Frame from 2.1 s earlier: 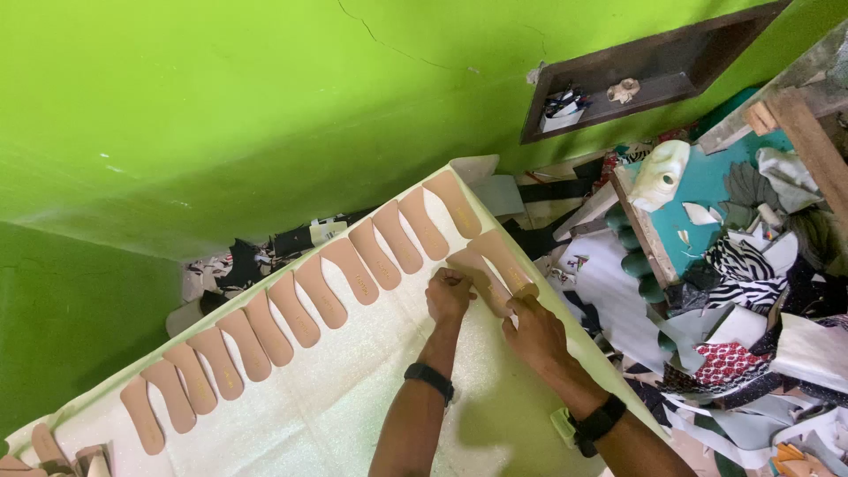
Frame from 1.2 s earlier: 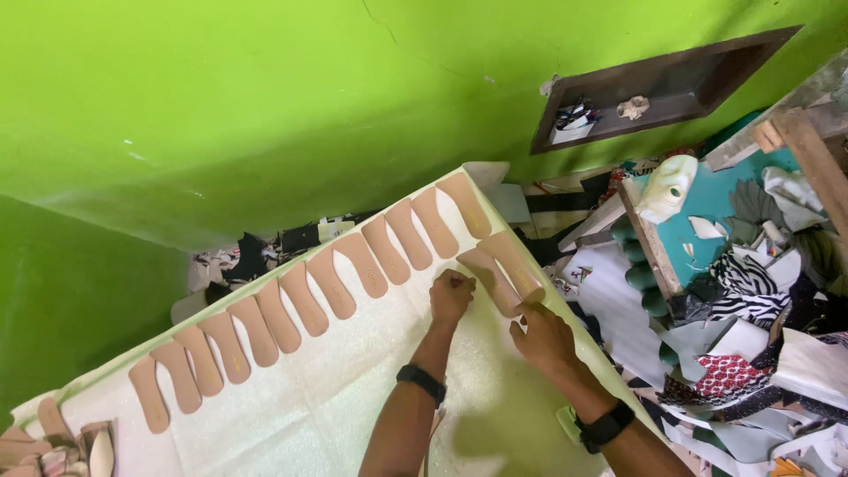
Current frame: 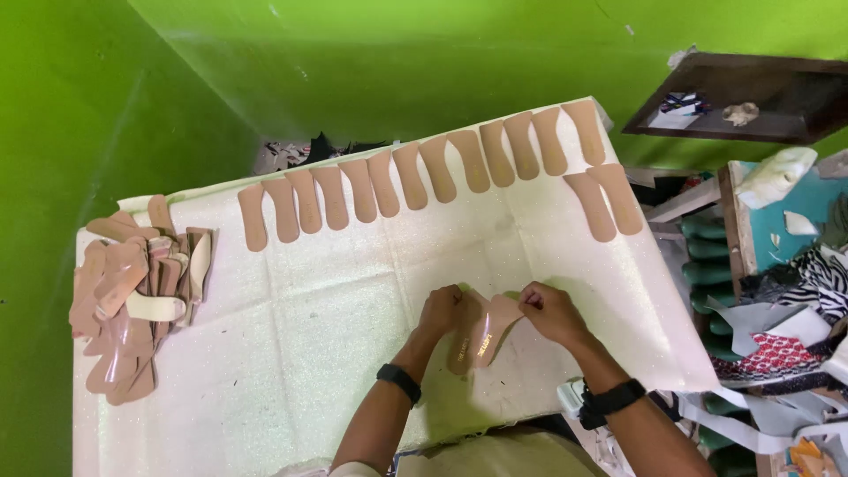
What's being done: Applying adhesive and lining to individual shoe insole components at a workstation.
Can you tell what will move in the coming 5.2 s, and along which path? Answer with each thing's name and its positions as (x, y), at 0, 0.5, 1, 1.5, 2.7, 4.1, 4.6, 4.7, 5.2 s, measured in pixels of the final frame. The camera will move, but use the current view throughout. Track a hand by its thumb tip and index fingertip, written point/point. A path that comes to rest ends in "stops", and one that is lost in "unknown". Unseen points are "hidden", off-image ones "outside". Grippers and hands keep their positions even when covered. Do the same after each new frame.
tan insole: (493, 329) (558, 320) (566, 317) (561, 279) (563, 211) (569, 204) stops
tan insole: (464, 337) (467, 335) (491, 307) stops
left hand: (464, 298)/(459, 297) (465, 297)/(459, 289) (579, 314)/(573, 306) (562, 274)/(560, 274) (559, 208)/(560, 212) (565, 188)/(556, 189) stops
right hand: (522, 304)/(523, 302) (602, 303)/(597, 299) (603, 288)/(596, 283) (597, 303)/(590, 293) (582, 239)/(584, 231) (590, 223)/(589, 224) (586, 226)/(589, 229) stops

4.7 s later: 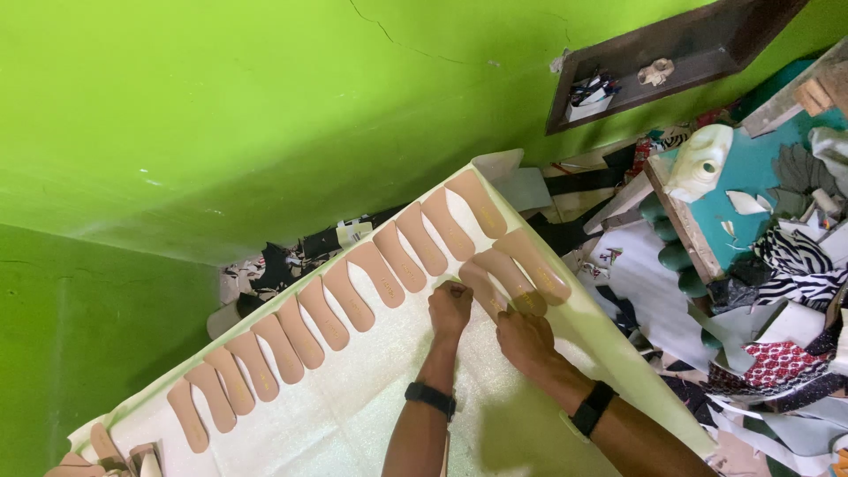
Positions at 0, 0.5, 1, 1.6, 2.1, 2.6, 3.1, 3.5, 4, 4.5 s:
tan insole: outside outside outside outside outside (434, 468) (468, 373) (471, 329) (467, 314) (469, 312)
left hand: (469, 289)/(465, 290) (469, 291)/(459, 294) (380, 388)/(379, 382) (397, 461)/(397, 454) outside/(390, 469) (403, 439)/(414, 448) (448, 351)/(452, 357) (453, 314)/(453, 315) (447, 303)/(443, 304) (449, 302)/(444, 305)
right hand: (501, 329)/(506, 329) (503, 334)/(510, 334) (473, 378)/(487, 373) (426, 458)/(432, 433) outside/(402, 476) (479, 468)/(479, 456) (503, 408)/(506, 403) (503, 377)/(501, 358) (494, 369)/(491, 341) (497, 363)/(498, 337)

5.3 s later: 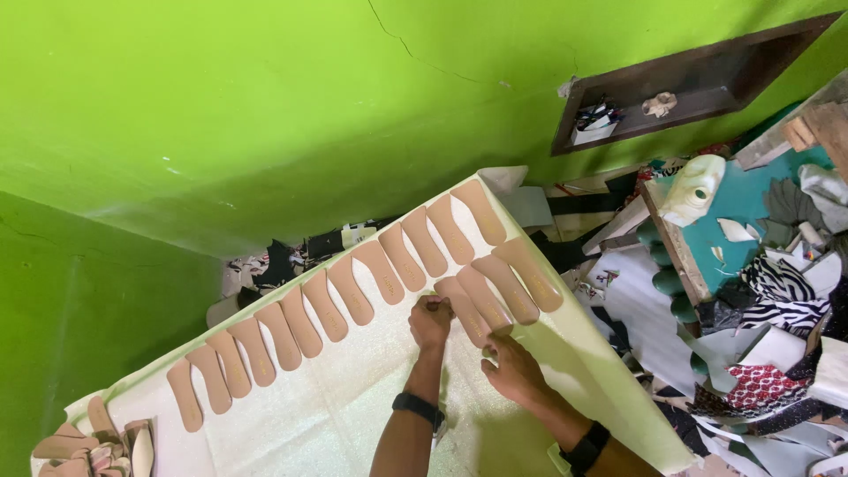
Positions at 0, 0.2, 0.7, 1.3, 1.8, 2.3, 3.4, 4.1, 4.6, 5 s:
left hand: (446, 299)/(440, 302) (447, 299)/(442, 302) (442, 307)/(431, 307) (303, 467)/(308, 459) outside outside outside outside outside outside
right hand: (484, 361)/(488, 339) (484, 361)/(489, 347) (484, 369)/(486, 341) (430, 409)/(432, 386) outside outside outside outside outside outside

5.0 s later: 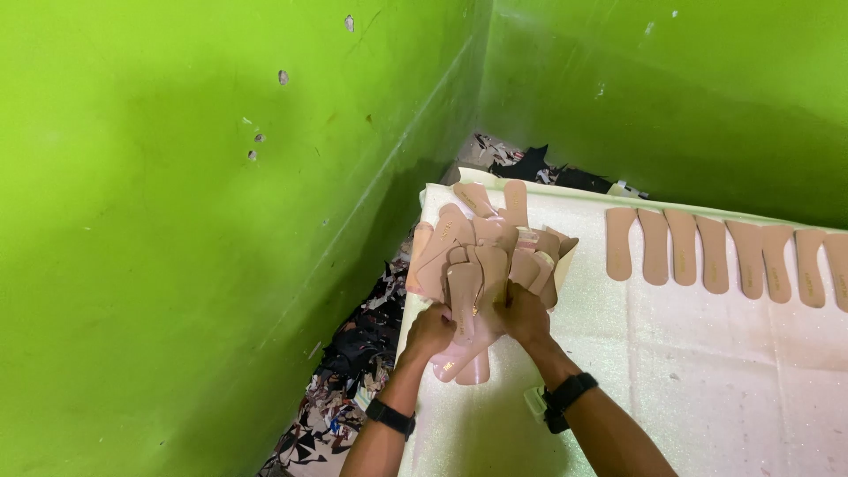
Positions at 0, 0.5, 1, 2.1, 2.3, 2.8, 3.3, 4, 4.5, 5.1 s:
tan insole with cream underside: (492, 282) (514, 324) (517, 357) outside outside outside outside outside outside outside
tan insole: (464, 297) (470, 332) (470, 320) (708, 456) outside hidden hidden outside outside outside
left hand: (452, 322)/(450, 321) (477, 326)/(471, 310) (507, 327)/(513, 318) outside outside outside outside outside outside outside
right hand: (495, 301)/(505, 297) (536, 334)/(532, 327) (553, 379)/(551, 368) outside outside outside outside outside outside outside

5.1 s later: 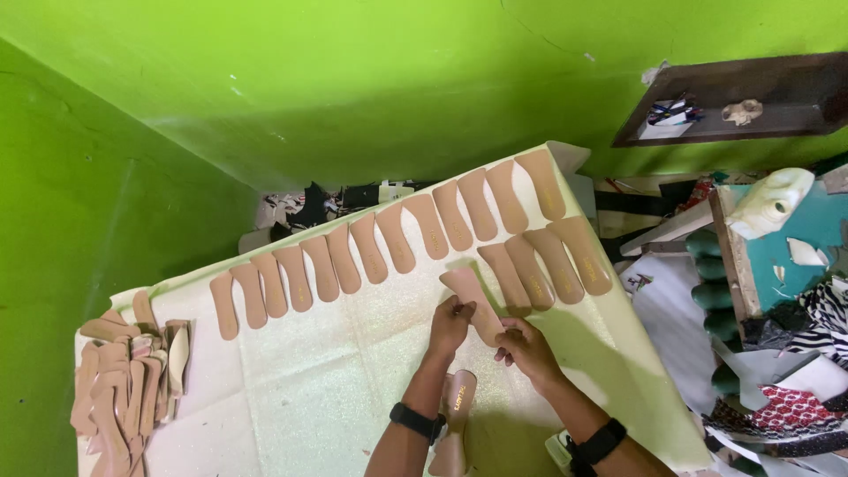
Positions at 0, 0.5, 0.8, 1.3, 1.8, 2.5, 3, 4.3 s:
tan insole with cream underside: (474, 303) (479, 287) (480, 287) (484, 284) (486, 281) (485, 285) stops
tan insole: (454, 420) (454, 420) (454, 420) (454, 420) (454, 420) (454, 420) (459, 416) (455, 396)
left hand: (472, 304)/(475, 306) (477, 286)/(468, 285) (474, 282)/(470, 284) (476, 280)/(474, 284) (477, 276)/(474, 279) (471, 278)/(466, 286) (419, 355)/(422, 350) (433, 441)/(438, 421)
right hand: (499, 336)/(498, 325) (490, 336)/(491, 321) (490, 337)/(493, 316) (490, 341)/(494, 315) (490, 340)/(495, 317) (492, 344)/(498, 317) (478, 386)/(482, 369) (486, 415)/(488, 400)

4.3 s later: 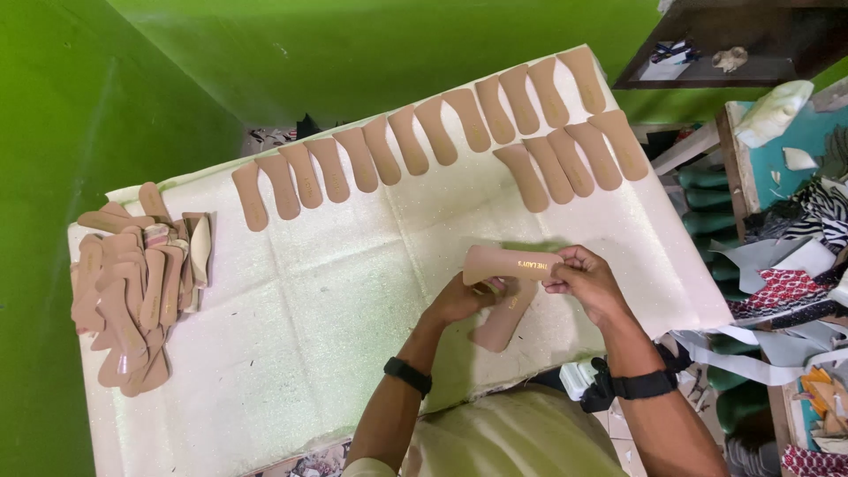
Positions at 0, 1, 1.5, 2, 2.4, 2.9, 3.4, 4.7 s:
tan insole: (511, 266) (499, 234) (495, 201) (493, 184) stops
left hand: (501, 297)/(500, 284) (496, 233)/(495, 243) (494, 202)/(490, 207) (492, 179)/(487, 185) (493, 177)/(490, 182) (490, 179)/(489, 183) (494, 175)/(491, 180) (487, 184)/(482, 186)
right hand: (553, 269)/(552, 259) (531, 267)/(526, 267) (521, 236)/(528, 220) (511, 225)/(512, 207) (508, 225)/(509, 209) (510, 226)/(512, 211) (513, 222)/(514, 209) (519, 237)/(521, 221)

